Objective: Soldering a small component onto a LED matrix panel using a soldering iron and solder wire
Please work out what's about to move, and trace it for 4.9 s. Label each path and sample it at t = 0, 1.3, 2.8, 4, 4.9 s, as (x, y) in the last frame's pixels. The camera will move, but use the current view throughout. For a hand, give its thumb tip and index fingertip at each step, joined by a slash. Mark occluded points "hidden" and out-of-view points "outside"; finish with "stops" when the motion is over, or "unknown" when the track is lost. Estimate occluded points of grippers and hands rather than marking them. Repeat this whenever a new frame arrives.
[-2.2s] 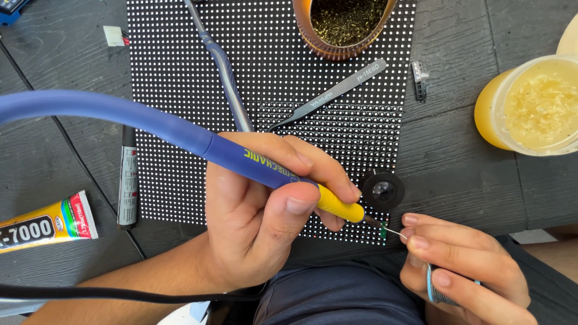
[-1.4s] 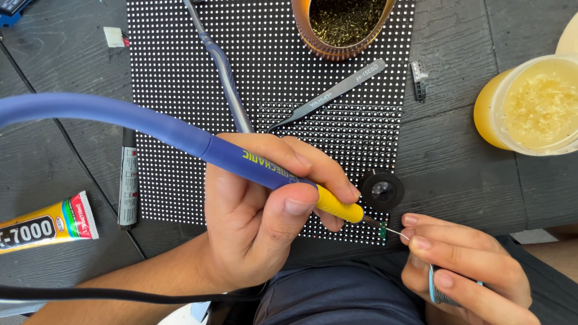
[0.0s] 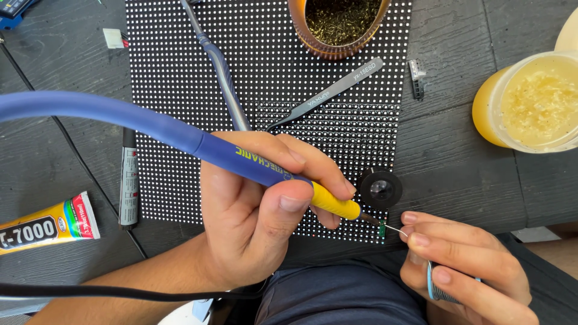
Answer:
right hand: (396, 254)/(426, 248) (394, 256)/(424, 248) (397, 259)/(427, 256) (396, 256)/(428, 259) (398, 258)/(428, 263)

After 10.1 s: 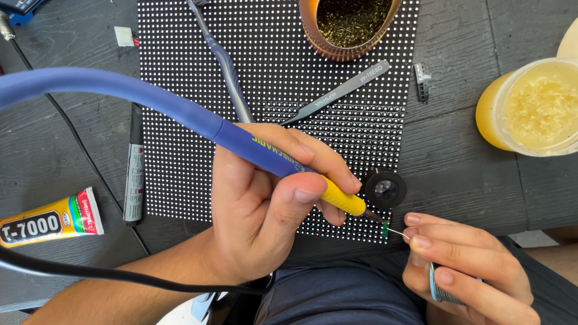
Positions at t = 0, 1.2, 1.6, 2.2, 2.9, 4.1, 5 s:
right hand: (400, 259)/(433, 269) (401, 262)/(436, 270) (400, 262)/(437, 272) (399, 258)/(435, 266) (400, 257)/(432, 259) (400, 257)/(438, 272) (403, 258)/(433, 248)

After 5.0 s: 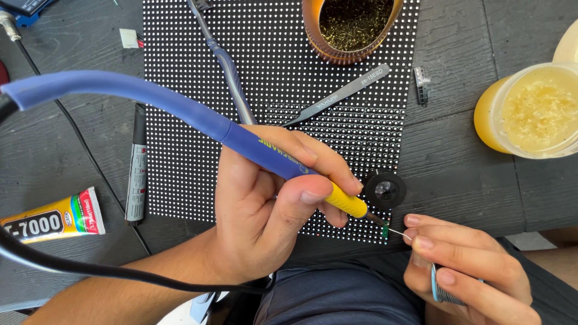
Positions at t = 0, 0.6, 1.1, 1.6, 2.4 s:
right hand: (403, 258)/(432, 248) (404, 259)/(430, 248) (403, 260)/(433, 255) (403, 260)/(434, 254) (400, 262)/(449, 275)

